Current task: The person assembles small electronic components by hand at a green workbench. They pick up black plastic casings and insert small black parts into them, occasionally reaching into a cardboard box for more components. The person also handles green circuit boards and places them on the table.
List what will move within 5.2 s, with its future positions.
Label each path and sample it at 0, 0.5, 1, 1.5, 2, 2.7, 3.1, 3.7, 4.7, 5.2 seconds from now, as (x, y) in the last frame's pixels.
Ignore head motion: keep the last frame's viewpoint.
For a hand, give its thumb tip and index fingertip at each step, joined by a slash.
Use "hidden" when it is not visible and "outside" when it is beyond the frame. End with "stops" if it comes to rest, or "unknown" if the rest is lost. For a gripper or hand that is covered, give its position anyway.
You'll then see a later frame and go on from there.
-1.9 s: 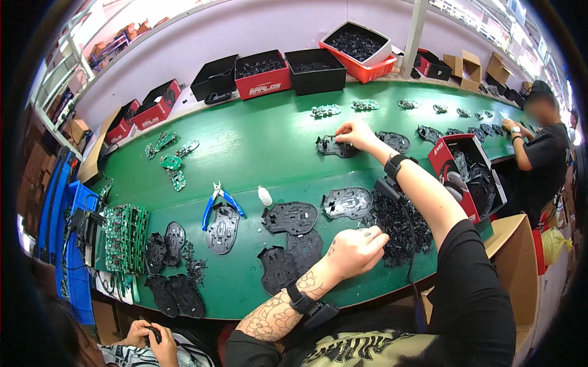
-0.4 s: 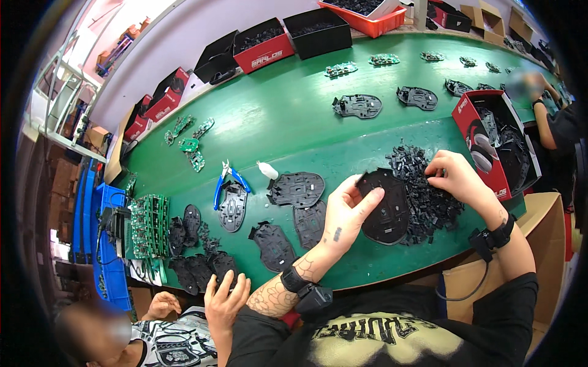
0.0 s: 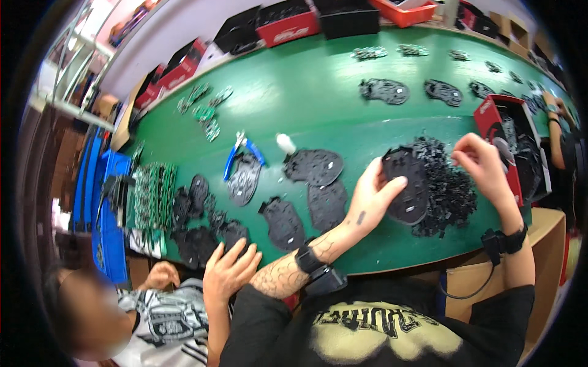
black plastic mouse base: (406, 185) (402, 186) (405, 185) (437, 185) (437, 187) (443, 184) (443, 181) (445, 184) (348, 233) (364, 234)
black plastic mouse base: (313, 167) (313, 167) (313, 167) (313, 167) (313, 167) (313, 167) (313, 167) (313, 167) (342, 163) (440, 178)
left hand: (403, 177)/(401, 159) (400, 176)/(395, 161) (403, 177)/(399, 157) (438, 183)/(428, 165) (438, 182)/(427, 166) (442, 182)/(430, 169) (440, 179)/(429, 161) (440, 181)/(431, 159) (333, 228)/(330, 192) (357, 233)/(352, 216)
right hand: (455, 157)/(458, 155) (443, 180)/(438, 177) (429, 204)/(428, 197) (458, 201)/(462, 198) (459, 199)/(463, 195) (479, 160)/(478, 159) (482, 168)/(482, 163) (477, 163)/(478, 161) (362, 185)/(361, 147) (410, 223)/(432, 175)

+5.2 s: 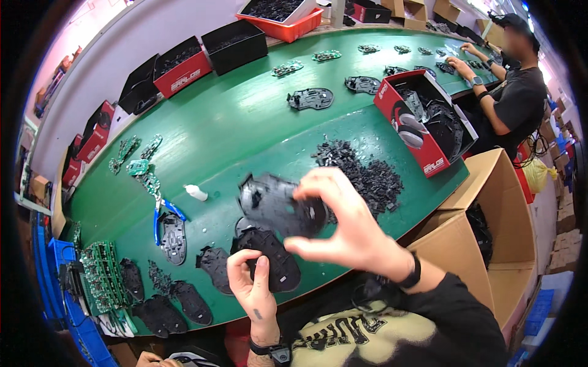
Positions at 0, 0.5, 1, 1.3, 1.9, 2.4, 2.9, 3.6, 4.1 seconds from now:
black plastic mouse base: (268, 260) (304, 264) (320, 276) (321, 277) (321, 277) (325, 281) (326, 281) (328, 280) hidden
black plastic mouse base: (281, 206) (295, 244) (314, 246) (315, 246) (315, 245) (322, 243) (323, 243) (324, 242) (269, 294)
left hand: (259, 261)/(249, 249) (287, 246)/(290, 232) (311, 248)/(316, 240) (312, 247)/(317, 246) (313, 245)/(317, 247) (320, 242)/(324, 237) (323, 242)/(327, 234) (323, 240)/(327, 232) (260, 293)/(265, 277)
right hand: (292, 242)/(297, 194) (379, 158)/(382, 150) (370, 160)/(371, 153) (369, 158)/(369, 150) (373, 160)/(377, 156) (363, 243)/(356, 238) (352, 253)/(348, 245) (348, 251)/(350, 244) (285, 258)/(272, 244)

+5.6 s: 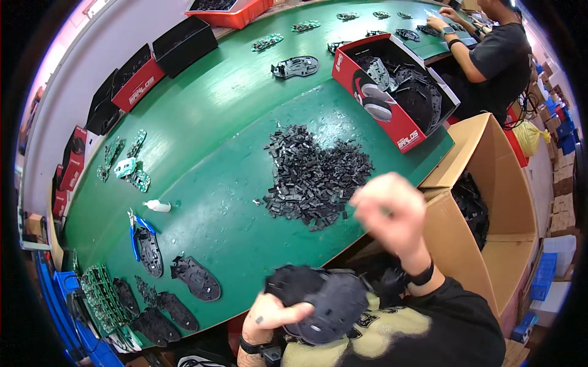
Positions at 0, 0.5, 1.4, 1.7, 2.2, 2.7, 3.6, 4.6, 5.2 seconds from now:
black plastic mouse base: (292, 286) (231, 264) (247, 259) (250, 259) (253, 260) (240, 283) (196, 323) (226, 258) (224, 249)
black plastic mouse base: (333, 307) (269, 245) (283, 236) (285, 236) (288, 239) (272, 263) (220, 315) (252, 249) (248, 239)
black plastic mouse base: (197, 277) (197, 277) (197, 277) (197, 277) (197, 277) (197, 277) (225, 268) (278, 244) (276, 233)
left hand: (307, 309)/(302, 270) (254, 263)/(247, 247) (275, 256)/(263, 242) (277, 256)/(265, 241) (280, 258)/(269, 241) (266, 288)/(249, 265) (218, 317)/(209, 304) (270, 258)/(241, 234) (271, 247)/(247, 226)
right hand: (367, 218)/(364, 209) (386, 167)/(386, 165) (313, 256)/(307, 250) (311, 250)/(305, 245) (310, 252)/(308, 246) (286, 282)/(266, 228) (213, 260)/(199, 241) (368, 148)/(369, 140) (317, 243)/(307, 236)

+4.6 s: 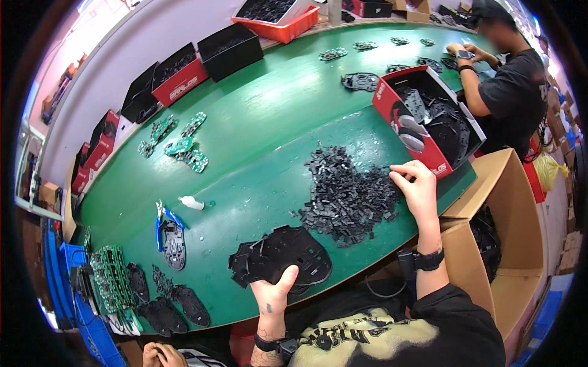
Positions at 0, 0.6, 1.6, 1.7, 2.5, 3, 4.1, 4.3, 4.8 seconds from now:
black plastic mouse base: (253, 262) (253, 254) (255, 250) (251, 254) hidden hidden hidden hidden hidden
black plastic mouse base: (303, 256) (304, 245) (303, 247) (300, 249) (445, 102) (428, 99) hidden hidden hidden
small white squeeze bottle: (192, 203) (192, 203) (192, 203) (192, 203) (192, 203) (192, 203) (239, 221) (250, 236) (268, 235)
left hand: (295, 268)/(269, 242) (299, 257)/(278, 235) (299, 261)/(278, 235) (298, 261)/(279, 234) (439, 173)/(399, 110) (303, 301)/(306, 294) (220, 321)/(201, 323) (188, 322)/(168, 335) (194, 312)/(166, 321)
right hand: (396, 175)/(397, 168) (342, 258)/(334, 251) (326, 255)/(329, 235) (324, 255)/(326, 228) (451, 92)/(458, 88) (425, 86)/(449, 69) (235, 228)/(234, 221) (245, 244)/(242, 237) (265, 237)/(260, 230)

